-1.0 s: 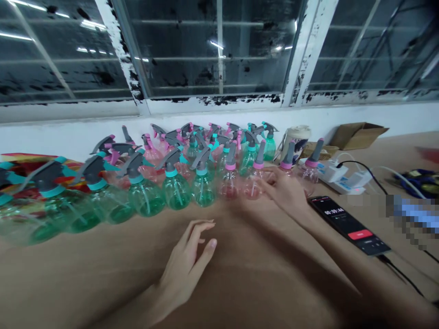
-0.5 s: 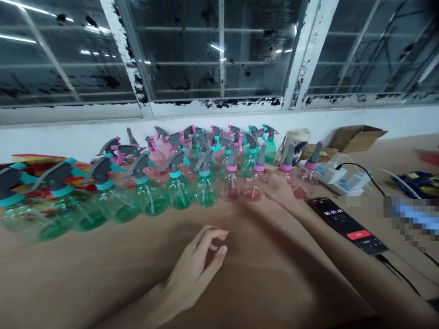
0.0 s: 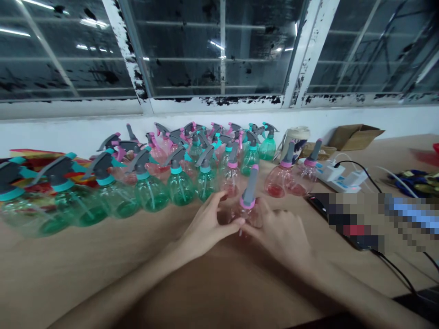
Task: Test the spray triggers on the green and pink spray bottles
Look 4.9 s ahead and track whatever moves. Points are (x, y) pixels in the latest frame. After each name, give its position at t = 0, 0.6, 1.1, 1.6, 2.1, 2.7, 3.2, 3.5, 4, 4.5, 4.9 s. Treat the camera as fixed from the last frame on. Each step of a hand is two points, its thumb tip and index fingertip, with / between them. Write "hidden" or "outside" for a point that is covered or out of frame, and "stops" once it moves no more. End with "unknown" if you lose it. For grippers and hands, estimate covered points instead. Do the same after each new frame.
pink spray bottle with grey trigger head: (247, 210) (194, 221) (190, 215) (189, 216) (190, 217) (188, 217) (191, 216) stops
left hand: (241, 221)/(232, 195) (202, 203)/(207, 189) (201, 201)/(206, 198) (201, 196)/(201, 199) (201, 203)/(211, 190) (200, 201)/(204, 200) (201, 200)/(208, 192) (201, 198)/(205, 199) (204, 196)/(206, 194) (204, 198)/(207, 194) (206, 197)/(205, 203)
right hand: (238, 221)/(258, 212) (208, 242)/(212, 216) (230, 225)/(224, 214) (232, 228)/(225, 213) (233, 232)/(226, 213) stops

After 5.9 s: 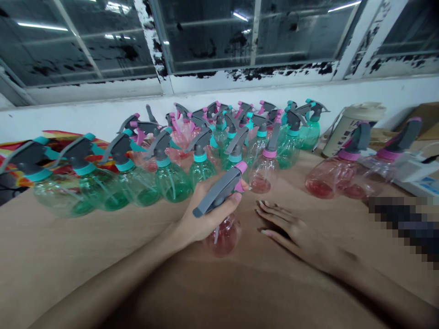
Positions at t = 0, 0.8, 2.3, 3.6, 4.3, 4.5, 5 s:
pink spray bottle with grey trigger head: (222, 217) (221, 221) (308, 197) (298, 165) stops
darker pink spray bottle with grey trigger head: (337, 168) (337, 168) (337, 168) (337, 168) (342, 171) (349, 189) (272, 229)
left hand: (238, 195)/(245, 191) (250, 203)/(249, 188) (248, 227)/(251, 216) (247, 224)/(252, 212) (252, 222)/(255, 213) (273, 223)/(275, 217) (291, 231)/(267, 174)
right hand: (267, 233)/(257, 210) (265, 242)/(257, 208) (303, 213)/(311, 187) (342, 169)/(348, 161) (345, 173)/(355, 168) (355, 194)/(362, 186) (273, 256)/(285, 234)

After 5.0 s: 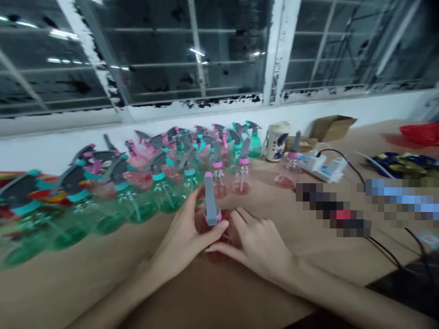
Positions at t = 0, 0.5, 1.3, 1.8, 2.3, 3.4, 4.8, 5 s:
darker pink spray bottle with grey trigger head: (215, 226) (150, 236) (154, 223) stops
left hand: (224, 222)/(208, 184) (160, 212)/(162, 201) (170, 203)/(171, 206) (170, 201)/(173, 204) (168, 207)/(174, 199) (168, 206)/(175, 201) (171, 204)/(171, 206) (173, 203)/(175, 203)
right hand: (212, 245)/(228, 228) (162, 277)/(172, 227) (214, 236)/(207, 218) stops

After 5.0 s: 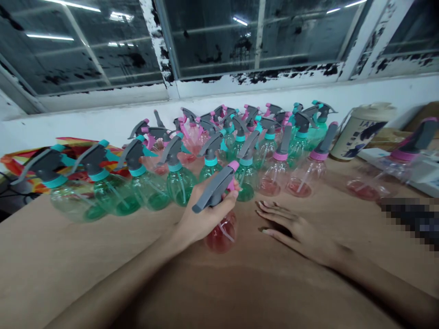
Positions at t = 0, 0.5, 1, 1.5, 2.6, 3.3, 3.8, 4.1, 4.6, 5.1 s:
darker pink spray bottle with grey trigger head: (219, 213) (220, 211) (219, 211) (219, 210) (251, 241) (371, 194) (356, 168) (349, 163) stops
pink spray bottle with grey trigger head: (386, 170) (386, 170) (386, 170) (386, 170) (386, 170) (386, 170) (386, 170) (386, 170) (386, 170) (389, 157)
left hand: (235, 191)/(236, 191) (232, 194)/(232, 194) (233, 193)/(235, 188) (238, 191)/(234, 189) (275, 245)/(258, 192) (262, 247)/(267, 223) (262, 250)/(271, 229) (259, 251)/(268, 229) (256, 250)/(264, 226) (258, 249)/(264, 226)

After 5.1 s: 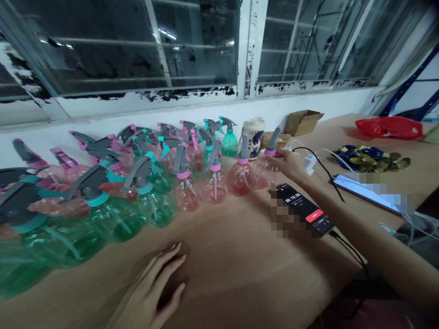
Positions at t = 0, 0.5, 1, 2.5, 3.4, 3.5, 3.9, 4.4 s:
pink spray bottle with grey trigger head: (266, 164) (244, 224) (111, 310) (92, 301) (97, 298) (96, 299) (94, 302) (91, 307)
left hand: (179, 286)/(183, 257) (174, 284)/(179, 256) (109, 316)/(107, 244) (106, 270)/(118, 241) (110, 268)/(117, 260) (108, 267)/(119, 252) (107, 266)/(117, 252) (102, 269)/(108, 267)
right hand: (265, 155)/(267, 158) (236, 221)/(241, 211) (118, 301)/(119, 296) (189, 252)/(184, 237) (192, 256)/(184, 236) stops

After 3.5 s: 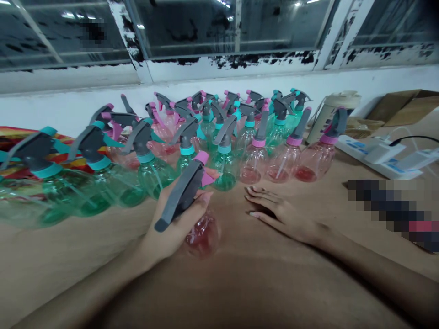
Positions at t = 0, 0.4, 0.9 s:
left hand: (210, 195)/(212, 187) (210, 193)/(213, 187) (207, 195)/(207, 195)

